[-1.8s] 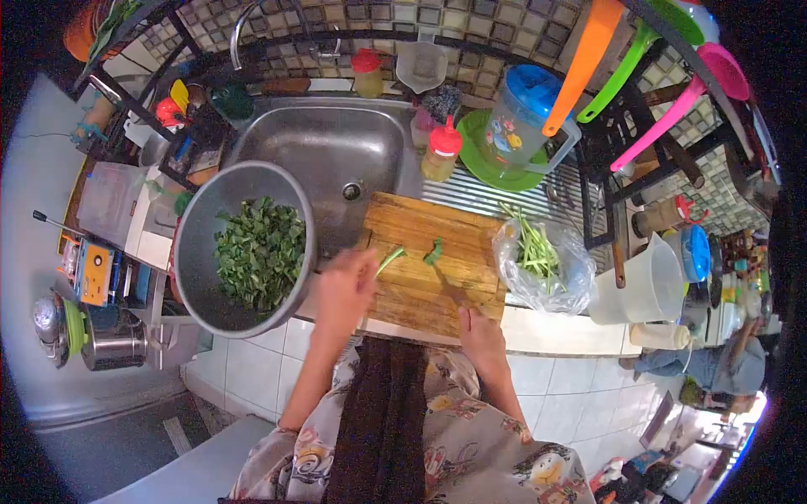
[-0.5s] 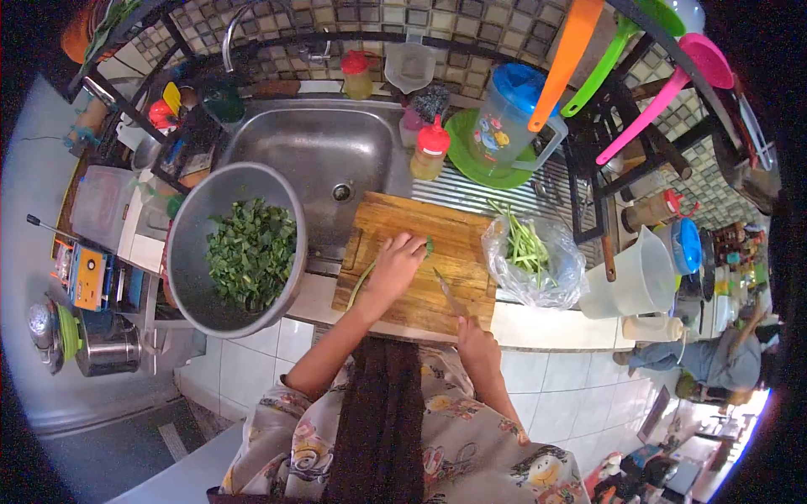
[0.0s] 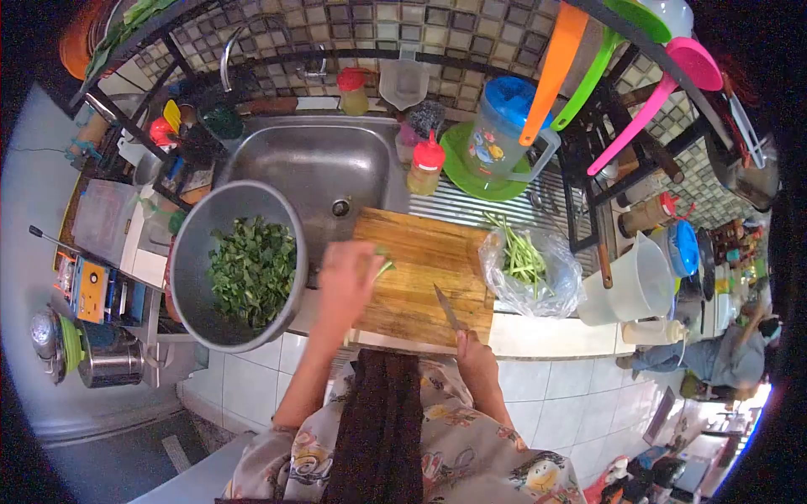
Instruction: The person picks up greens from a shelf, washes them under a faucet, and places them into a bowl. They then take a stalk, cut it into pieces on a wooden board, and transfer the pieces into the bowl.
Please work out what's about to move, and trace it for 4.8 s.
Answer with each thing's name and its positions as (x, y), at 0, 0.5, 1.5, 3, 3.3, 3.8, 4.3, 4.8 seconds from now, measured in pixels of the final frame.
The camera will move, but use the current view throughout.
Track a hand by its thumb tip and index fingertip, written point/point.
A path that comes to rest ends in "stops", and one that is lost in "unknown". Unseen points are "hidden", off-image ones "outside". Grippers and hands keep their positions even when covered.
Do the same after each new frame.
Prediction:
orange-handled knife: (450, 312) (446, 297) (412, 303) (399, 298) (408, 312) (403, 300) (408, 310) (400, 304)
long green stalk: (380, 271) (380, 271) (355, 299) (349, 298) (347, 301) (348, 294) stops
left hand: (374, 261)/(369, 251) (300, 290)/(301, 280) (387, 291)/(390, 282) (383, 286)/(383, 285) (378, 294)/(381, 287) (381, 284)/(380, 276) (380, 283)/(376, 274) (377, 287)/(372, 264)
right hand: (461, 335)/(467, 341) (447, 317)/(457, 319) (414, 326)/(426, 329) (402, 319)/(415, 320) (411, 334)/(424, 335) (408, 322)/(420, 324) (410, 331)/(424, 334) (404, 328)/(419, 330)

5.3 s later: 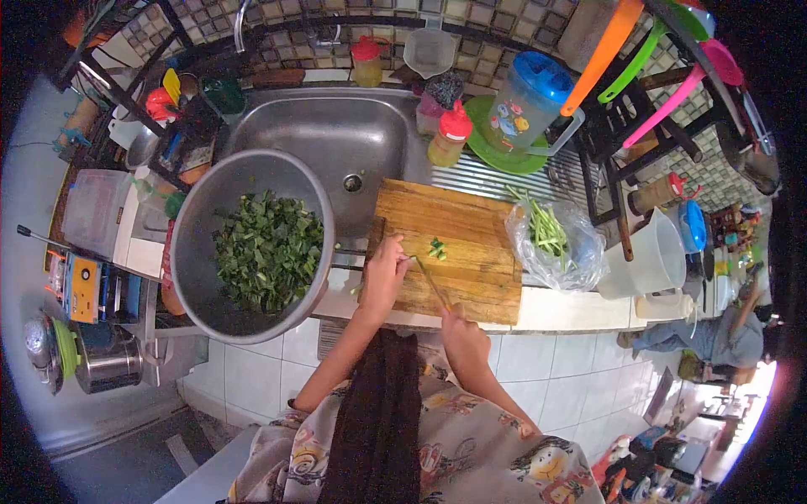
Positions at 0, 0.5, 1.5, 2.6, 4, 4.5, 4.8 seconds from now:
orange-handled knife: (436, 291) (467, 283) (478, 284) (453, 282) (463, 306) stops
long green stalk: (385, 270) (371, 279) (371, 279) (390, 270) stops
left hand: (409, 261)/(402, 239) (433, 256)/(431, 232) (440, 242)/(436, 238) (436, 261)/(435, 260) (363, 242)/(363, 234) (333, 236)/(335, 219) (455, 254)/(450, 235)
right hand: (443, 312)/(456, 313) (473, 304)/(483, 309) (485, 305)/(491, 313) (457, 309)/(466, 314) (472, 328)/(479, 337) stops

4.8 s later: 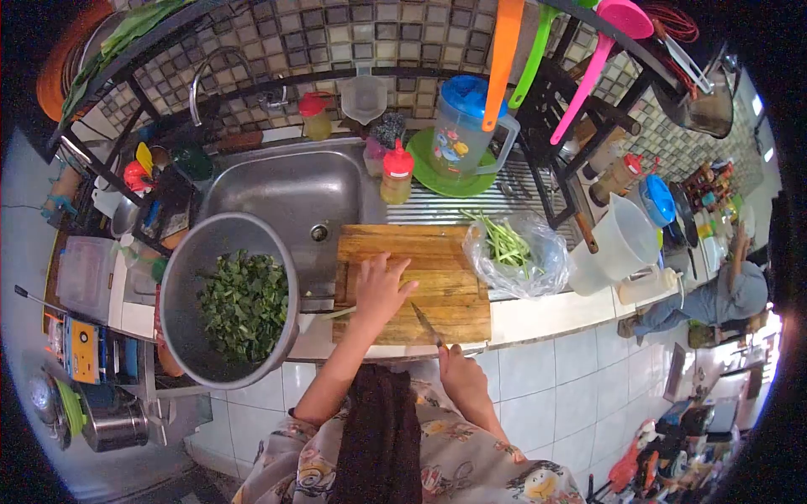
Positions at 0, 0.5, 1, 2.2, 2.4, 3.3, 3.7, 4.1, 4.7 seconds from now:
orange-handled knife: (430, 330) (431, 330) (432, 331) (281, 329) (287, 342) (284, 334) (290, 334) stops
left hand: (413, 284)/(406, 266) (406, 286)/(405, 281) (219, 306)/(202, 273) (203, 326)/(197, 315) (206, 335)/(205, 327) (204, 334)/(202, 326) (250, 340)/(246, 331) (244, 334)/(241, 329) (244, 327)/(240, 323)
right hand: (443, 350)/(452, 359) (444, 350)/(455, 360) (447, 347)/(459, 357) (310, 332)/(317, 350) (309, 342)/(321, 369) (314, 354)/(313, 331) (321, 358)/(315, 330) stops

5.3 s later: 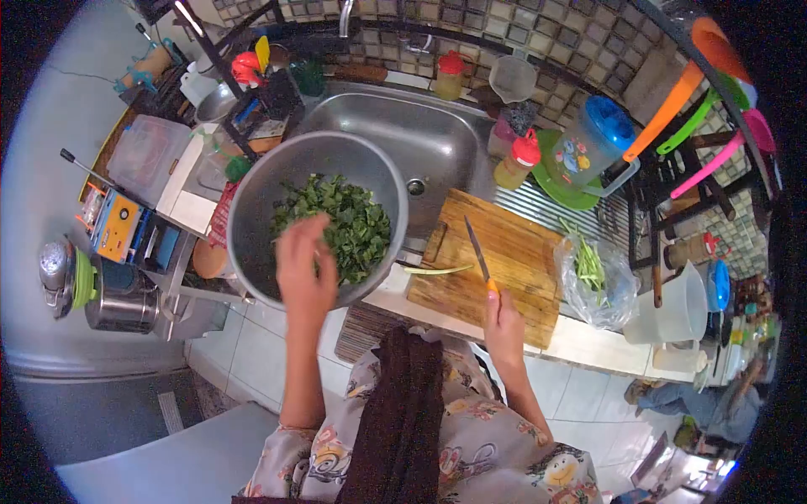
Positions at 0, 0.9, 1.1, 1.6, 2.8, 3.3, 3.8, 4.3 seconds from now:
orange-handled knife: (482, 262) (472, 286) (472, 285) (488, 282) (483, 288) (484, 298) (491, 287) (478, 279)
long green stalk: (438, 271) (434, 270) (437, 270) (450, 270) (446, 265) (448, 267) (452, 266) (454, 264)
left hand: (318, 252)/(324, 217) (454, 272)/(457, 266) (454, 271)/(458, 267) (470, 266)/(467, 256) (467, 266)/(460, 253) (468, 266)/(462, 252) (455, 268)/(457, 261) (454, 267)/(458, 262)
right hand: (490, 294)/(493, 300) (473, 311)/(481, 317) (475, 311)/(484, 314) (491, 308)/(498, 315) (487, 316)/(495, 325) (489, 327)/(496, 335) (495, 313)/(501, 319) (479, 303)/(488, 309)

